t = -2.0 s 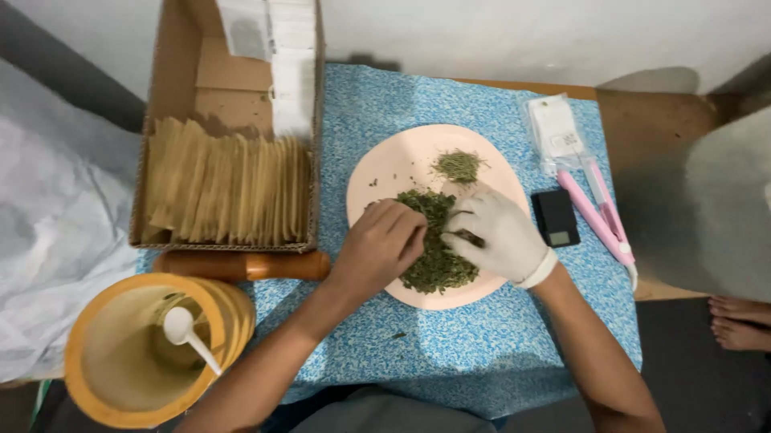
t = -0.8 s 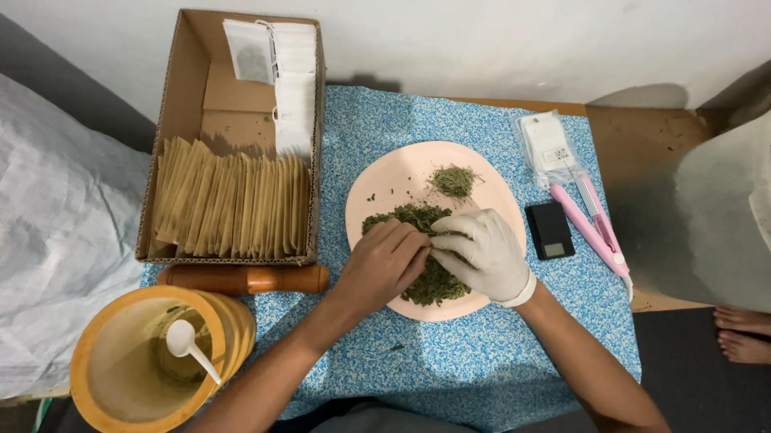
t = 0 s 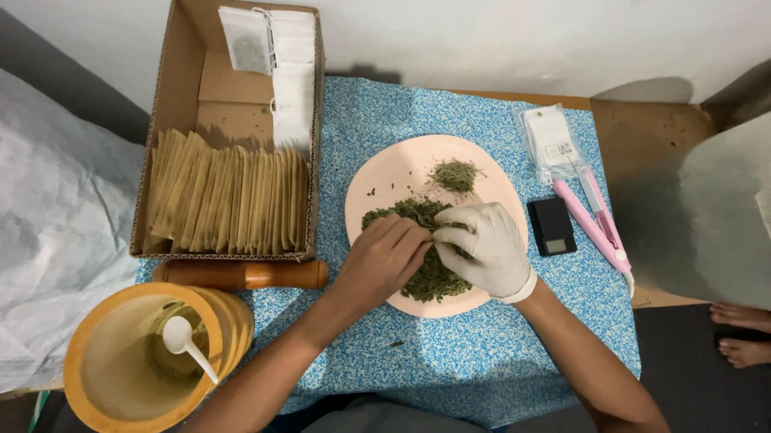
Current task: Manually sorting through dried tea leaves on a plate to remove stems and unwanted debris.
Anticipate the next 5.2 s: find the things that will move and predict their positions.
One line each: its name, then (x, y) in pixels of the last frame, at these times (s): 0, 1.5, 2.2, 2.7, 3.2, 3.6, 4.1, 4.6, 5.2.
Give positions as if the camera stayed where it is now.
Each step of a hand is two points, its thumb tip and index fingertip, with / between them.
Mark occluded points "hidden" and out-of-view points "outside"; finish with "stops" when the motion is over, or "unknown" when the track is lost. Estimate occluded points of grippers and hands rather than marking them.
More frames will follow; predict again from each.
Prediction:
left hand: (429, 242)/(428, 242) (422, 238)/(422, 233) (387, 228)/(397, 215) (371, 229)/(389, 211) (383, 232)/(376, 230) (386, 225)/(383, 222) (420, 240)/(424, 229) (420, 242)/(426, 222) (420, 241)/(431, 213)
right hand: (435, 237)/(437, 236) (455, 207)/(452, 207) (437, 228)/(432, 219) (437, 230)/(429, 220) (435, 231)/(429, 220) (436, 231)/(428, 221) (432, 241)/(429, 227) stops

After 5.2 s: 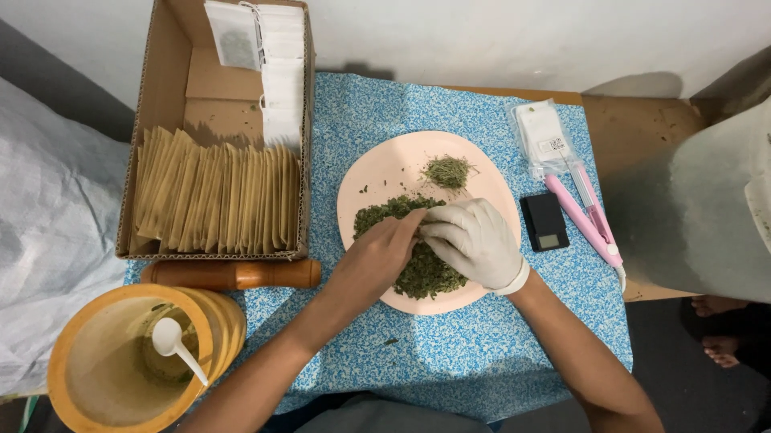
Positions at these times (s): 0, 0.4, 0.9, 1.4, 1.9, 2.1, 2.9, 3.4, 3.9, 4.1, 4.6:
left hand: (413, 238)/(423, 209) (399, 238)/(413, 209) (394, 234)/(413, 218) (389, 229)/(405, 213) (396, 225)/(403, 220) (395, 226)/(403, 217) (394, 221)/(403, 211) (407, 227)/(411, 228) (411, 235)/(413, 235) (409, 231)/(408, 231) (410, 232)/(408, 230)
right hand: (425, 235)/(422, 227) (457, 194)/(457, 192) (469, 171)/(471, 171) (424, 215)/(419, 206) (425, 214)/(421, 204) (418, 231)/(413, 221) (416, 237)/(414, 231) (419, 233)/(417, 227) (421, 233)/(421, 227) (420, 231)/(420, 224) (416, 233)/(414, 222)

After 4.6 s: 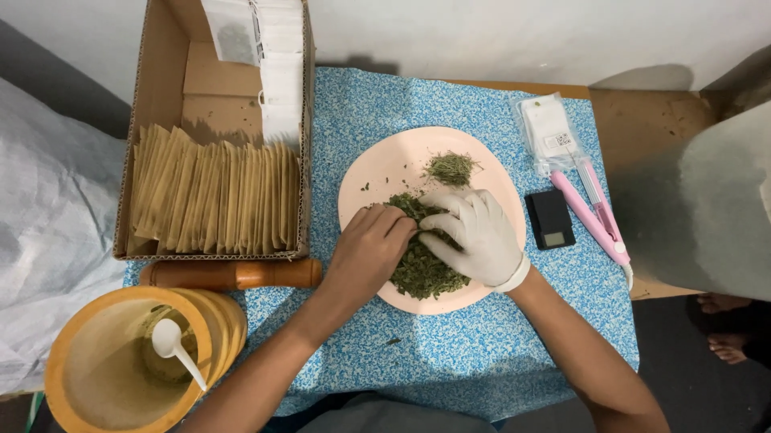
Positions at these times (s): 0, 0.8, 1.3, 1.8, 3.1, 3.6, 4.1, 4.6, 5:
left hand: (412, 231)/(411, 228) (413, 228)/(412, 228) (414, 227)/(413, 227) (412, 231)/(417, 227) (410, 225)/(418, 221) (400, 225)/(402, 216) (394, 228)/(396, 221) (380, 224)/(395, 213) (387, 225)/(399, 218)
right hand: (418, 232)/(417, 221) (426, 226)/(425, 219) (435, 222)/(435, 220) (471, 176)/(479, 183) (424, 221)/(422, 218) (476, 172)/(482, 151) (452, 217)/(461, 212) (442, 218)/(442, 211) (438, 219)/(440, 209)

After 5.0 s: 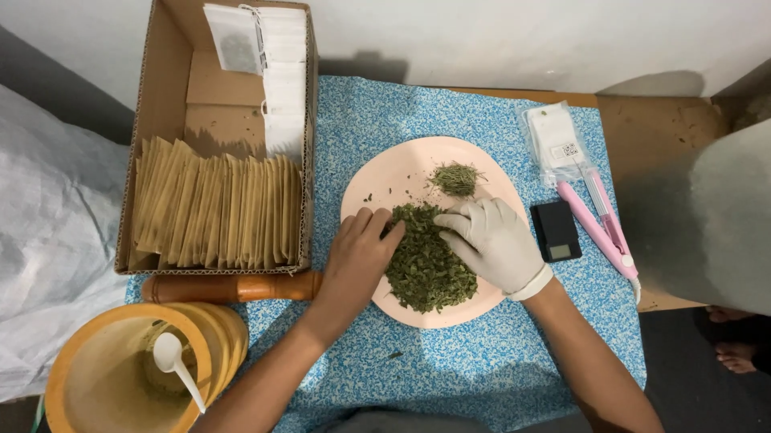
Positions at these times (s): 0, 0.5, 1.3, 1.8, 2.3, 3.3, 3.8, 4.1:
left hand: (388, 237)/(400, 231) (403, 241)/(407, 239) (409, 246)/(416, 243) (410, 244)/(420, 240) (420, 250)/(424, 245) (413, 245)/(413, 242) (414, 245)/(417, 241) (401, 242)/(414, 233)
right hand: (441, 232)/(442, 222) (435, 241)/(435, 228) (435, 241)/(433, 237) (443, 237)/(438, 235) (435, 243)/(435, 242) (453, 217)/(457, 221) (475, 182)/(481, 182) (477, 193)/(476, 187)

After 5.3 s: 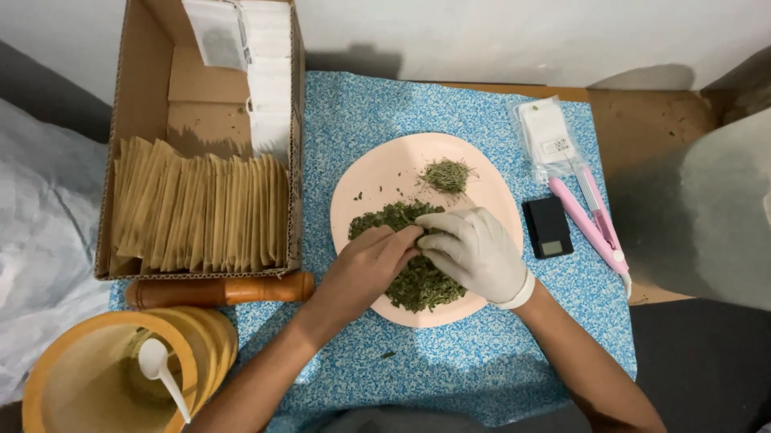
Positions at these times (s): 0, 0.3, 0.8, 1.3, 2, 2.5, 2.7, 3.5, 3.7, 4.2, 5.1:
left hand: (416, 250)/(424, 225) (409, 246)/(419, 224) (396, 239)/(404, 229) (402, 248)/(411, 242) (389, 253)/(397, 247) (398, 252)/(409, 248) (396, 252)/(413, 242) (396, 246)/(406, 237) (401, 246)/(411, 230) (411, 252)/(413, 253) (402, 239)/(405, 240)
right hand: (423, 246)/(421, 240) (429, 238)/(427, 231) (474, 184)/(484, 188) (464, 181)/(468, 180) (430, 242)/(429, 235) (415, 251)/(415, 240) (418, 246)/(418, 239) (426, 241)/(424, 233) (427, 242)/(425, 233) (422, 251)/(417, 244) (434, 237)/(424, 231)

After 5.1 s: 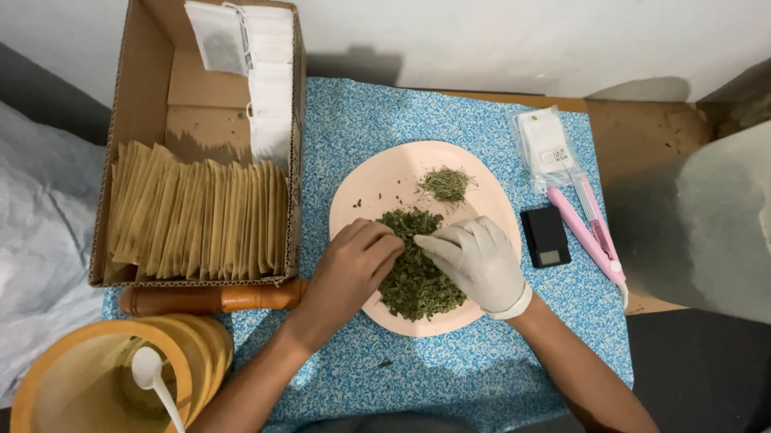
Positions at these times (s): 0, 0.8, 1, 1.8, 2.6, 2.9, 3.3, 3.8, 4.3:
small tea stem: (414, 239) (415, 250) (417, 253) (415, 256) (417, 253) (422, 247) (425, 246) (423, 255) (452, 202)
left hand: (399, 249)/(402, 251) (411, 256)/(416, 256) (412, 259)/(418, 259) (414, 261)/(414, 264) (413, 256)/(416, 257) (401, 247)/(403, 254) (419, 259)/(417, 247) (416, 254)/(423, 258) (404, 252)/(403, 255)
right hand: (432, 246)/(422, 241) (418, 255)/(417, 245) (418, 260)/(418, 247) (418, 262)/(416, 250) (420, 257)/(418, 251) (425, 252)/(425, 246) (431, 244)/(430, 242) (428, 249)/(427, 248) (452, 203)/(449, 199)

